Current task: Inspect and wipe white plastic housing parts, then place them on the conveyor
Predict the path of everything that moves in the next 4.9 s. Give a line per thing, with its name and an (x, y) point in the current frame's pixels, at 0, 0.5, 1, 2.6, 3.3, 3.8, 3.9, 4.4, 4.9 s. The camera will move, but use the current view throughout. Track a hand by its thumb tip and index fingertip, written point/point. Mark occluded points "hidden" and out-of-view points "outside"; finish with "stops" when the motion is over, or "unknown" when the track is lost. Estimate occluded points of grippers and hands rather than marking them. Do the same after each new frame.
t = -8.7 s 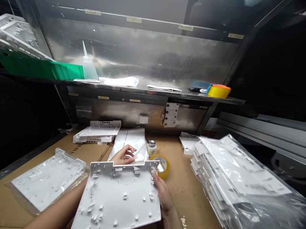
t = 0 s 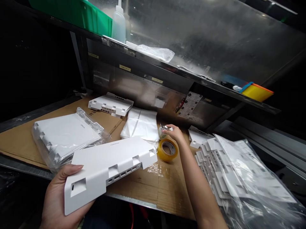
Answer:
white plastic housing: hidden hidden (113, 162) hidden (131, 169) (137, 172) (139, 176) (136, 173) (132, 177)
small white wiping cloth: (166, 129) (170, 127) (173, 126) (125, 218) (182, 168) (184, 171) (184, 173) (196, 171) (174, 176)
right hand: (163, 131)/(166, 128) (168, 125)/(170, 125) (169, 127)/(171, 124) (119, 228)/(121, 214) (184, 164)/(177, 161) (188, 168)/(181, 166) (190, 170)/(187, 167) (196, 176)/(199, 168) (170, 172)/(171, 166)

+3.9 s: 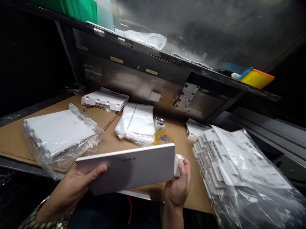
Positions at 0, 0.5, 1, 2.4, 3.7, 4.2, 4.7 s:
white plastic housing: (130, 169) (123, 165) (120, 169) hidden (106, 159) (101, 167) (112, 177)
small white wiping cloth: (178, 164) (189, 162) (167, 168) (143, 177) (157, 162) (165, 155) (162, 147)
left hand: (106, 164)/(108, 156) (114, 178)/(119, 151) (100, 184)/(117, 180) unknown
right hand: (183, 160)/(180, 159) (188, 166)/(191, 158) (161, 164)/(161, 158) (138, 178)/(139, 169) (159, 165)/(156, 160) (164, 157)/(161, 152) (164, 149)/(162, 144)

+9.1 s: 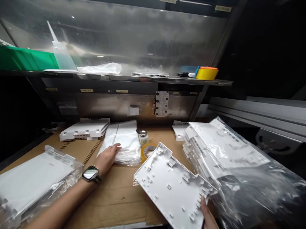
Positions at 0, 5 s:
clear plastic bag: (120, 139) (28, 192)
left hand: (121, 149)/(121, 146) (68, 121)/(72, 124)

